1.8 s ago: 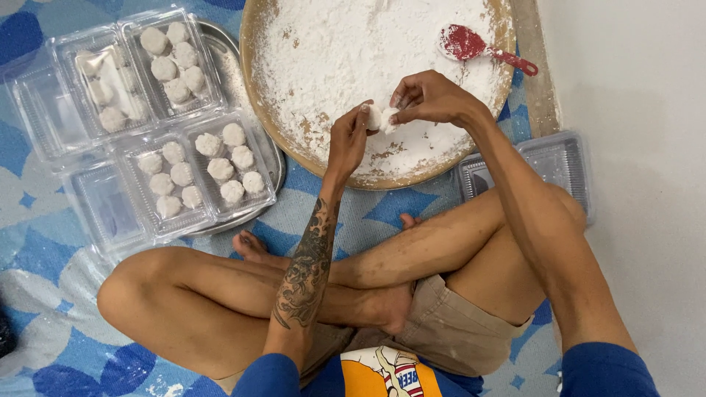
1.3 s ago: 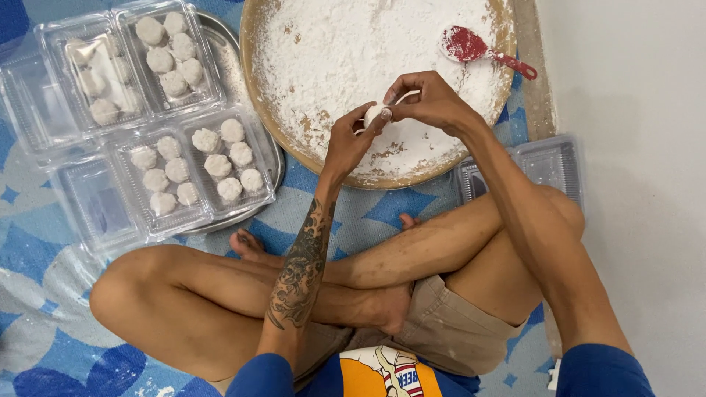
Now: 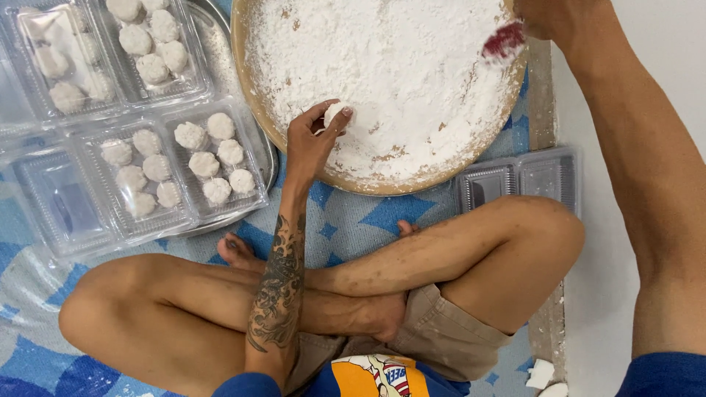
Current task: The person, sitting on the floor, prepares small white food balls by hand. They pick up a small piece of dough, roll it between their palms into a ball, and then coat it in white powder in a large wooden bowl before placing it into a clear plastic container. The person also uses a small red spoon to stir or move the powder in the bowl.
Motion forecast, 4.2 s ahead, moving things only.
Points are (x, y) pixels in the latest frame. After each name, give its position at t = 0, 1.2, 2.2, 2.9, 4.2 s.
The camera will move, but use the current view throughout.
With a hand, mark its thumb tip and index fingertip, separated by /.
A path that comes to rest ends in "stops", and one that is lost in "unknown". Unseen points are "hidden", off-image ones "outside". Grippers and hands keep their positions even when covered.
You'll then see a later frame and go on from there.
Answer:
small red spoon: (505, 40) (492, 94) (392, 153) (483, 109) (415, 156)
white dough ball: (336, 115) (313, 109) (310, 110) (305, 112) (311, 111)
left hand: (346, 112)/(337, 105) (324, 102)/(318, 91) (320, 104)/(316, 98) (311, 111)/(310, 97) (318, 111)/(317, 95)
right hand: (535, 29)/(532, 35) (527, 72)/(513, 77) (418, 140)/(409, 138) (511, 82)/(533, 95) (441, 145)/(436, 141)

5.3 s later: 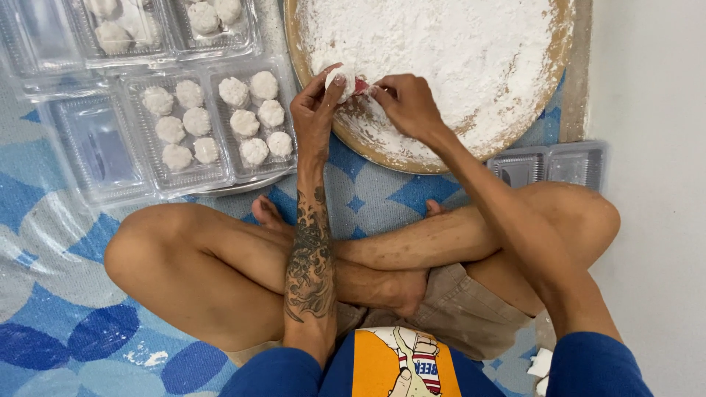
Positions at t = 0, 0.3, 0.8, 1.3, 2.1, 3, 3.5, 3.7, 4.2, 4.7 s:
small red spoon: (361, 86) (430, 108) (428, 115) (433, 121) (409, 108) (430, 62) (418, 66) (415, 95) (421, 19) (411, 85)
white dough ball: (339, 82) (338, 82) (329, 84) (325, 81) (326, 78) (331, 84) (341, 84) (331, 84) (389, 114) (426, 129)
left hand: (342, 80)/(339, 64) (342, 82)/(340, 64) (330, 84)/(329, 68) (332, 85)/(330, 69) (331, 85)/(329, 66) (333, 89)/(329, 73) (343, 88)/(338, 72) (335, 86)/(329, 70) (405, 124)/(397, 106) (402, 135)/(389, 121)
right hand: (371, 90)/(367, 92) (453, 109)/(448, 95) (444, 99)/(437, 98) (447, 100)/(438, 102) (422, 90)/(418, 93) (451, 49)/(447, 46) (441, 53)/(437, 51) (431, 81)/(427, 80) (451, 20)/(448, 27) (438, 69)/(432, 63)

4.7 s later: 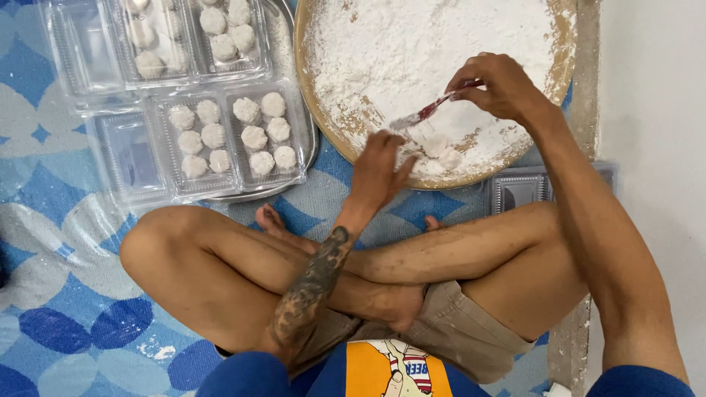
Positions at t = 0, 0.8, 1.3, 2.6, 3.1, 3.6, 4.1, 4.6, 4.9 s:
small red spoon: (427, 111) (363, 44) (369, 43) (375, 24) (377, 37) (375, 96) (368, 67) (371, 82) (361, 59)
large wooden bowl of white powder: (435, 58) (423, 60) (424, 59) (427, 55) (430, 59) (427, 66) (426, 66) (424, 73) (432, 73)
left hand: (417, 158)/(405, 145) (360, 165)/(353, 187) (361, 166)/(350, 188) (388, 175)/(373, 205) (357, 155)/(352, 166) (370, 175)/(365, 187) (352, 160)/(349, 170) (358, 169)/(354, 180) (348, 163)/(347, 174)
right hand: (453, 97)/(448, 92) (385, 41)/(384, 33) (391, 42)/(394, 40) (400, 31)/(401, 29) (405, 38)/(404, 35) (397, 87)/(394, 80) (391, 63)/(389, 56) (393, 74)/(392, 68) (387, 52)/(388, 52)

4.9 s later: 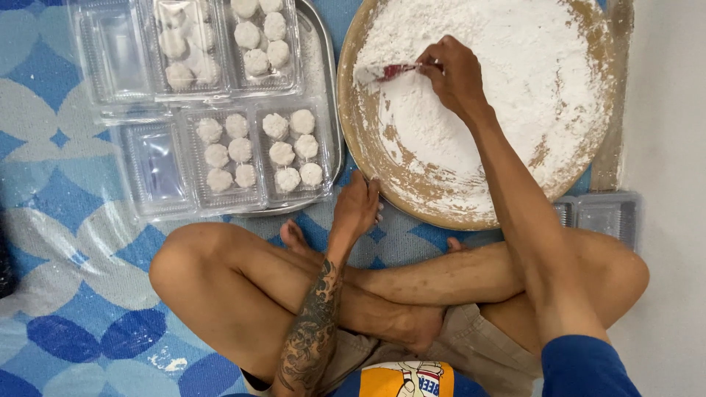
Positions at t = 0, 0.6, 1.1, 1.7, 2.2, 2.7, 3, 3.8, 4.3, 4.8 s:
small red spoon: (392, 71) (424, 81) (459, 111) (438, 89) (439, 58) (444, 58) (460, 117) (483, 61) (469, 55) (462, 93)
large wooden bowl of white powder: (477, 94) (475, 94) (475, 91) (466, 94) (462, 97) (461, 96) (459, 95) (471, 101) (471, 101) (469, 95)
left hand: (375, 177)/(373, 188) (372, 177)/(370, 189) (360, 166)/(359, 165) (373, 180)/(353, 157) (378, 180)/(351, 161) (377, 180)/(350, 161) (377, 186)/(338, 159) (393, 202)/(346, 168) (411, 212)/(364, 179) (399, 204)/(352, 176)
right hand: (419, 66)/(421, 65) (450, 78)/(451, 74) (487, 104)/(484, 97) (465, 85)/(465, 83) (466, 62)/(468, 55) (471, 62)/(473, 53) (488, 108)/(483, 102) (507, 68)/(510, 62) (491, 66)/(494, 61) (492, 101)/(492, 91)

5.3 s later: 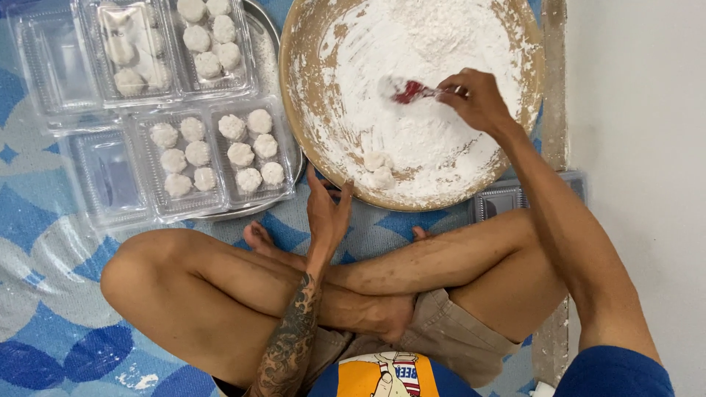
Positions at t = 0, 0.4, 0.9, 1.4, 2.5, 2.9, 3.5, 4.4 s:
small red spoon: (413, 90) (407, 88) (403, 88) (404, 128) (406, 117) (430, 113) (415, 128) (435, 130)
large wooden bowl of white powder: (411, 81) (411, 95) (414, 99) (414, 90) (425, 100) (430, 103) (429, 97) (417, 98)
left hand: (347, 182)/(309, 156) (345, 194)/(308, 167) (356, 201)/(311, 171) (350, 190)/(308, 159) (349, 196)/(309, 161) (360, 202)/(316, 171) (356, 191)/(315, 163) (346, 191)/(307, 160)
right hand: (440, 98)/(438, 90) (433, 104)/(433, 96) (427, 109)/(431, 105) (432, 140)/(435, 135) (435, 128)/(436, 126) (455, 132)/(459, 128) (443, 142)/(444, 140) (456, 154)/(459, 152)

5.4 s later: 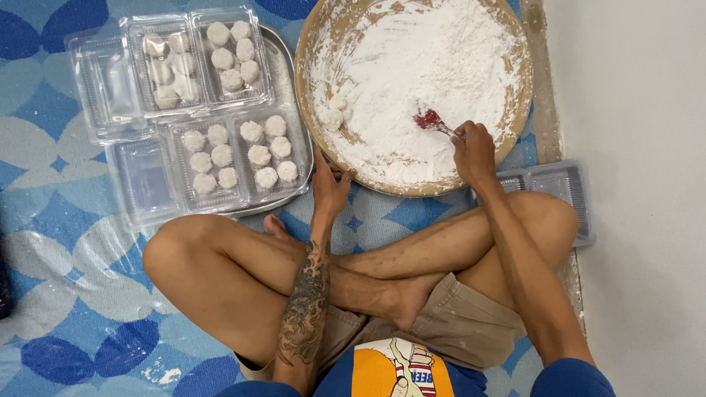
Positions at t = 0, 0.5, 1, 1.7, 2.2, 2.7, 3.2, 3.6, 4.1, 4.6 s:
small red spoon: (431, 120) (419, 141) (430, 135) (475, 152) (433, 164) (441, 160) (438, 147) (432, 147) (373, 131) (380, 133)
large wooden bowl of white powder: (414, 83) (417, 83) (415, 83) (411, 90) (411, 89) (409, 89) (405, 87) stops
left hand: (352, 172)/(314, 145) (350, 171)/(314, 140) (349, 170)/(312, 140) (346, 168)/(309, 142) (341, 167)/(308, 143) (358, 180)/(317, 156) (356, 179)/(313, 161) (339, 177)/(302, 155) (343, 177)/(308, 153) (340, 175)/(307, 153)
right hand: (452, 138)/(457, 136) (445, 151)/(448, 149) (457, 149)/(458, 147) (512, 145)/(530, 135) (461, 162)/(476, 160) (467, 154)/(481, 160) (460, 142)/(479, 153) (458, 141)/(466, 145) (396, 144)/(397, 144) (405, 148)/(406, 145)

